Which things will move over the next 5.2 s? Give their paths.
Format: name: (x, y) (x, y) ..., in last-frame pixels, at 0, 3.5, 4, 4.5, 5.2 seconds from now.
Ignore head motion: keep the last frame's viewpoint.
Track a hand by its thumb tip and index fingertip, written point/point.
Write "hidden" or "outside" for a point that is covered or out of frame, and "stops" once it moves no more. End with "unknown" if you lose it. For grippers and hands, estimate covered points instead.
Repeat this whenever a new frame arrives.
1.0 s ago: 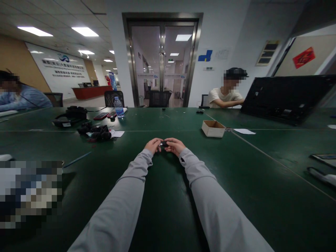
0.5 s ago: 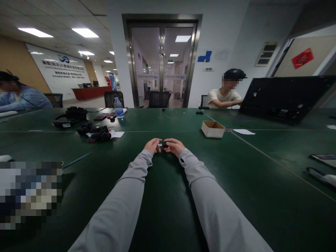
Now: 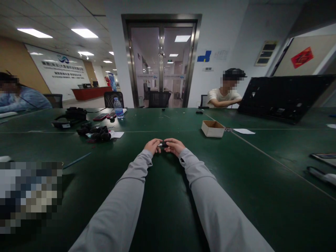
small black and silver clip: (163, 144) hidden (264, 191) (178, 151) (167, 143)

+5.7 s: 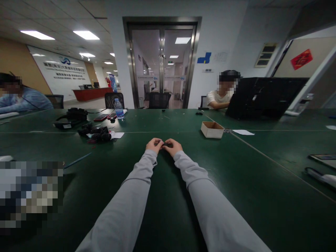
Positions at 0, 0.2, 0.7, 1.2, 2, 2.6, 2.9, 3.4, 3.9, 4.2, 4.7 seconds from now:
left hand: (163, 142)/(162, 141) (163, 143)/(161, 141) (163, 142)/(161, 141) (161, 140)/(159, 144) (157, 139)/(157, 147) (161, 141)/(159, 145) (163, 147)/(160, 143) (160, 141)/(161, 142) stops
right hand: (163, 147)/(165, 144) (163, 147)/(163, 143) (165, 145)/(165, 142) (164, 146)/(165, 141) (162, 147)/(164, 141) (165, 139)/(167, 145) stops

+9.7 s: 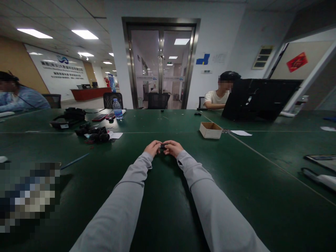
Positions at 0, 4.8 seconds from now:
small black and silver clip: (162, 146) (77, 198)
left hand: (160, 144)/(162, 144) (88, 199)/(93, 195)

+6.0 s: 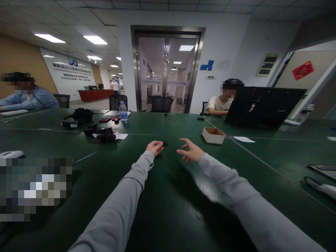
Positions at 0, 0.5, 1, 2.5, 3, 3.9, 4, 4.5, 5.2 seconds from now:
left hand: (164, 143)/(161, 144) (167, 142)/(164, 143) (166, 145)/(164, 144) (164, 144)/(163, 147) (162, 142)/(162, 150) (161, 142)/(161, 152) (162, 142)/(162, 152) (165, 145)/(164, 145) (162, 143)/(163, 150)
right hand: (176, 152)/(179, 141) (168, 144)/(168, 143) (167, 148)/(167, 144) (166, 150)/(166, 144) (165, 151)/(165, 144) (165, 149)/(165, 144) (165, 148)/(165, 144) (167, 145)/(168, 144) (166, 148)/(167, 143)

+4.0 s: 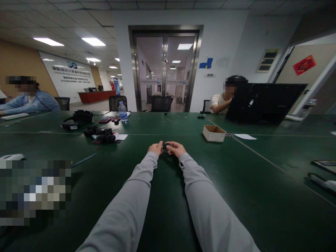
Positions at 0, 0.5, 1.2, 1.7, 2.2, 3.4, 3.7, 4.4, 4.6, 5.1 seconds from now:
left hand: (162, 141)/(162, 151) (165, 144)/(164, 145) (162, 142)/(163, 150) (161, 141)/(162, 149) (161, 141)/(161, 150) (167, 147)/(165, 143) (167, 146)/(165, 144) (164, 142)/(163, 149) (165, 145)/(164, 147) (167, 145)/(164, 144)

